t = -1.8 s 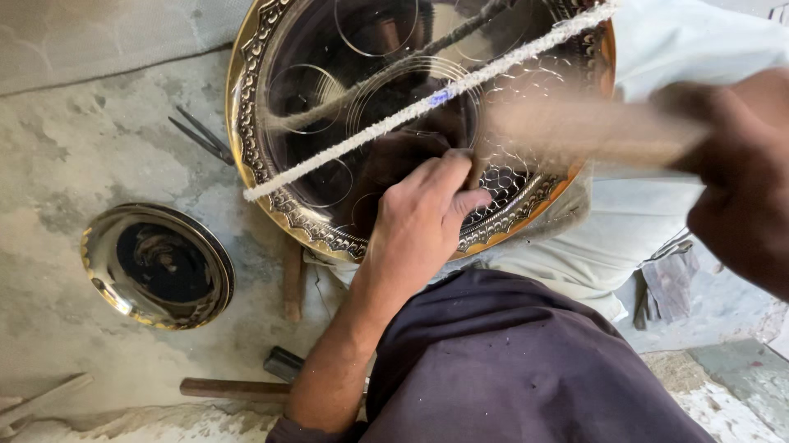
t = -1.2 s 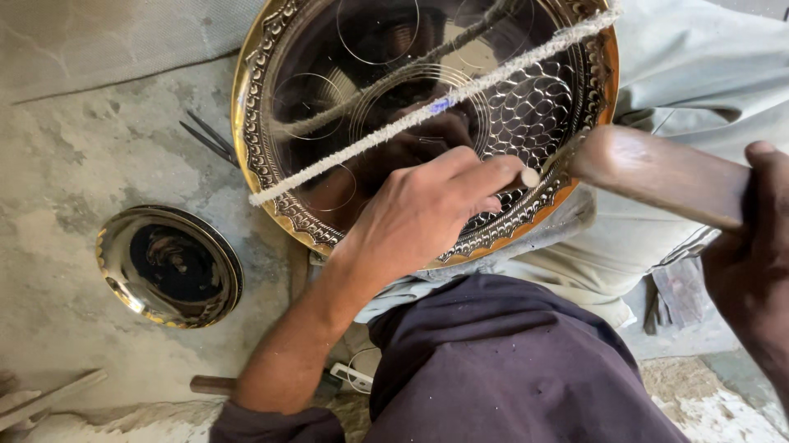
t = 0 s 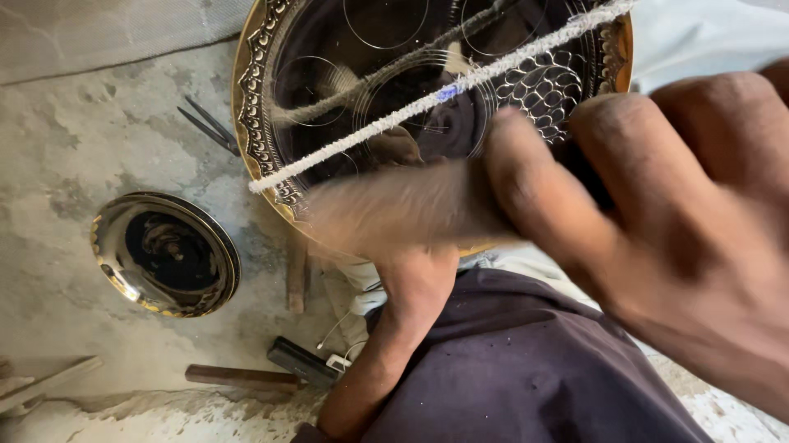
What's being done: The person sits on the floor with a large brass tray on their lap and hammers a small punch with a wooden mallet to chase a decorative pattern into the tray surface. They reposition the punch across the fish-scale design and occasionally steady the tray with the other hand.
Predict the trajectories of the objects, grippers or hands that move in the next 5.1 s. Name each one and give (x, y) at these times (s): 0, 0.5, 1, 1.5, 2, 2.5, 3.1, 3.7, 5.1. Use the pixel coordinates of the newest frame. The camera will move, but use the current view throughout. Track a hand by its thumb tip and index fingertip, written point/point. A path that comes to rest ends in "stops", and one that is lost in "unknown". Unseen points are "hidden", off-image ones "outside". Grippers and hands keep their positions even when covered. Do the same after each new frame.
wooden mallet: (530, 191) (495, 178) (606, 136) (704, 110) (442, 244) (455, 223) (501, 149) outside (676, 198)
small punch with wooden handle: (456, 183) (447, 190) (439, 197) (434, 171) hidden hidden (422, 220) (238, 274) (383, 169)
left hand: (443, 211)/(422, 214) (444, 207)/(435, 224) (474, 182)/(447, 176) (460, 176)/(442, 157) (437, 202)/(429, 186) (453, 215)/(428, 188) (445, 199)/(429, 188) (267, 248)/(230, 258) (409, 181)/(401, 150)
right hand: (604, 174)/(519, 111) (603, 167)/(505, 77) (679, 145)/(630, 80) (690, 163)/(686, 67) (528, 200)/(447, 114) (553, 201)/(487, 119) (534, 129)/(496, 58) (713, 178)/(760, 146) (623, 193)/(657, 175)

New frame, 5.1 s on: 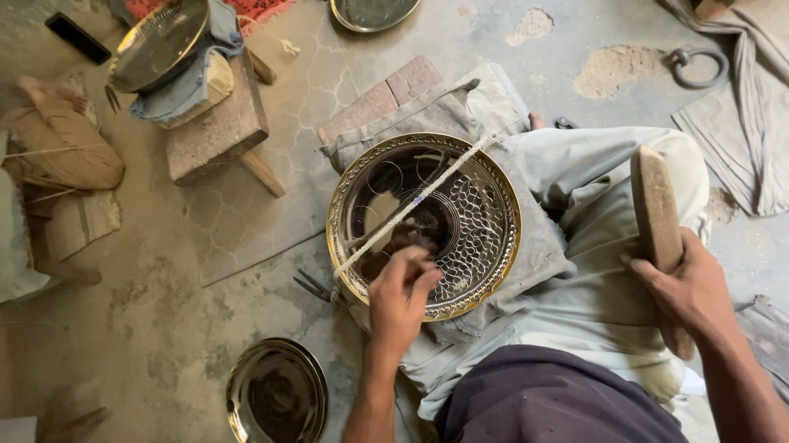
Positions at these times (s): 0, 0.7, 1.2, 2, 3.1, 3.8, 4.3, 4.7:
wooden mallet: (662, 246) (618, 270) (622, 345) (626, 257) (661, 240) (575, 313) (575, 313) (583, 317)
small punch with wooden handle: (417, 267) (494, 251) (507, 280) (489, 248) (300, 337) (324, 286) (312, 328) (395, 309)
left hand: (435, 271)/(425, 253) (486, 265)/(491, 245) (481, 274)/(508, 273) (481, 265)/(482, 242) (318, 324)/(289, 323) (342, 281)/(333, 279) (324, 316)/(307, 317) (411, 302)/(394, 296)
right hand: (632, 261)/(658, 241) (615, 302)/(635, 257) (623, 366)/(627, 317) (630, 270)/(617, 224) (646, 270)/(665, 232) (511, 217)/(545, 153) (658, 182)/(670, 165) (584, 299)/(593, 239)

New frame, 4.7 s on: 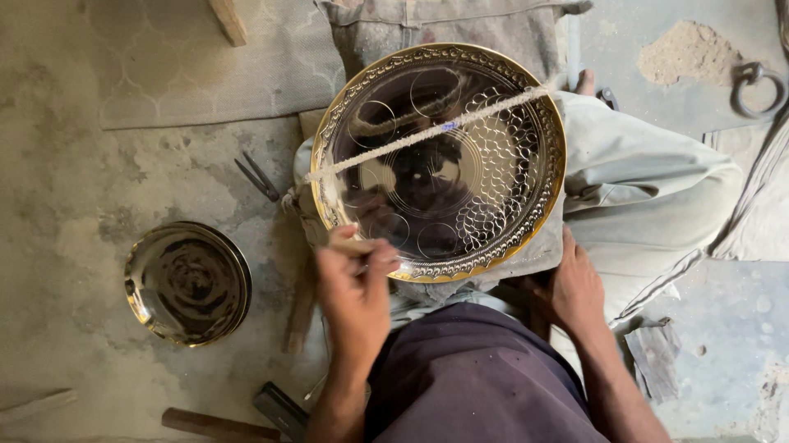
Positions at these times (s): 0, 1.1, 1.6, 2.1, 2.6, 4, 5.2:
wooden mallet: (540, 308) (444, 145) (499, 138) (598, 222) (571, 304) (606, 214) (471, 176)
small punch with wooden handle: (361, 250) (411, 230) (427, 221) (486, 218) (500, 261) (479, 221) hidden
left hand: (382, 248)/(362, 235) (438, 230)/(415, 227) (449, 228)/(429, 219) (474, 241)/(487, 209) (472, 255)/(500, 251) (467, 239)/(479, 212) (434, 241)/(423, 241)
right hand: (533, 278)/(568, 227) (506, 158)/(472, 103) (581, 183)/(538, 128) (640, 275)/(629, 211) (580, 329)/(607, 310) (606, 263)/(613, 212) (557, 228)/(495, 157)

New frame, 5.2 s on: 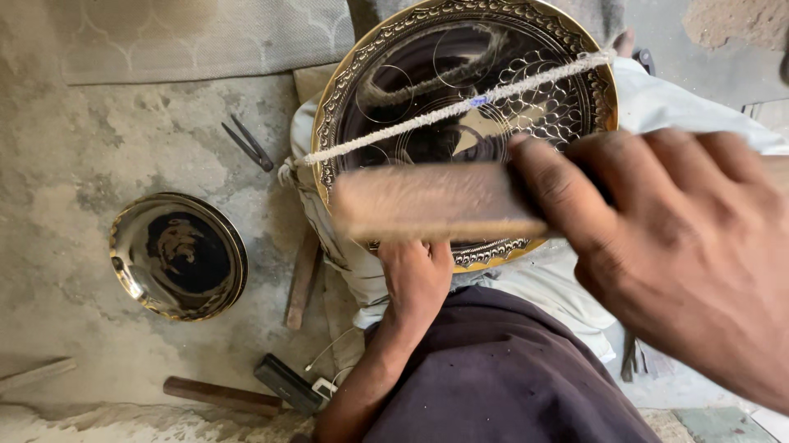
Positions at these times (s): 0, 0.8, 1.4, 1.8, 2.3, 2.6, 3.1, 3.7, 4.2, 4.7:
wooden mallet: (542, 199) (574, 174) (639, 221) (606, 291) (647, 291) (634, 263) (646, 264) (633, 179) (512, 173) (595, 173)
small punch with wooden handle: hidden (434, 214) (493, 198) (523, 232) (520, 215) (522, 217) (513, 212) (413, 220) (421, 238) (458, 202)
left hand: (444, 222)/(432, 223) (464, 214)/(441, 205) (489, 222)/(495, 195) (497, 231)/(520, 223) (495, 226)/(514, 204) (496, 222)/(524, 206) (489, 228)/(503, 205) (443, 211)/(424, 212) (445, 216)/(423, 213) (476, 208)/(458, 194)
right hand: (595, 226)/(531, 142) (614, 175)/(542, 119) (659, 245)/(667, 171) (607, 309)/(631, 270) (622, 301)/(667, 277) (617, 279)/(654, 252) (615, 286)/(643, 237) (649, 207)/(658, 142) (551, 182)/(470, 109) (649, 197)/(598, 128)

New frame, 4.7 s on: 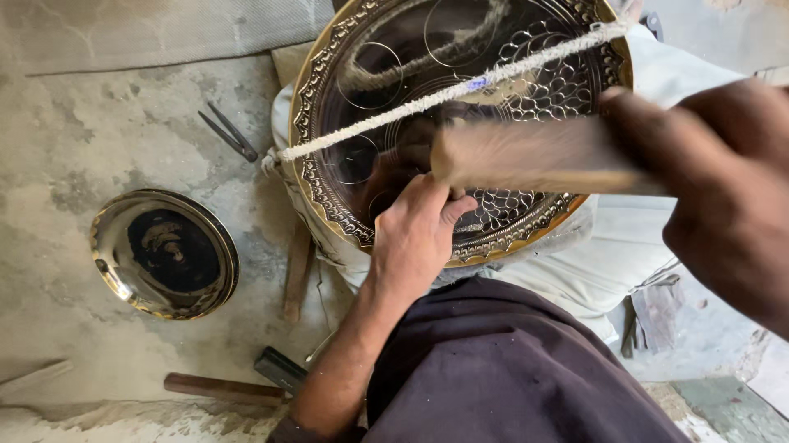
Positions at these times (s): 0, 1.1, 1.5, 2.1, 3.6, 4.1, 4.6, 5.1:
wooden mallet: (604, 156) (696, 210) (558, 161) (531, 153) (588, 183) (525, 179) (538, 220) (699, 234)
small punch with wooden handle: (455, 191) (518, 196) (436, 196) (422, 208) (446, 198) (395, 216) (344, 235) (292, 254)
left hand: (474, 197)/(455, 182) (487, 207)/(511, 187) (453, 202)/(435, 183) (441, 207)/(424, 194) (466, 206)/(455, 180) (430, 215)/(416, 207) (429, 231)/(394, 223) (321, 243)/(298, 240)
right hand: (663, 180)/(609, 106) (633, 227)/(681, 187) (620, 187)/(590, 111) (602, 194)/(560, 106) (635, 217)/(618, 144) (592, 173)/(531, 113) (620, 243)/(554, 143) (656, 237)/(665, 238)

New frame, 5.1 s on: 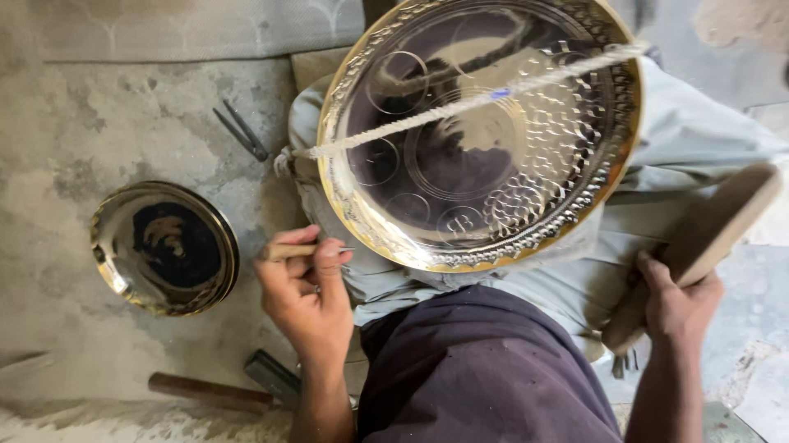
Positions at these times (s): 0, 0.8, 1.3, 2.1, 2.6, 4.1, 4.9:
wooden mallet: (693, 256) (689, 158) (656, 167) (663, 221) (642, 234) (658, 194) (636, 297)
small punch with wooden handle: (302, 251) (417, 200) (428, 192) (371, 215) (355, 242) (514, 167) (557, 223)
left hand: (331, 242)/(308, 237) (445, 194)/(422, 197) (449, 194)/(431, 186) (383, 210)/(368, 202) (365, 240)/(351, 226) (505, 195)/(516, 160) (521, 218)/(548, 214)
right hand: (652, 258)/(660, 259) (629, 205)/(684, 150) (610, 166)/(570, 128) (629, 226)/(642, 219) (610, 241)/(616, 228) (662, 218)/(677, 165) (597, 311)/(635, 290)

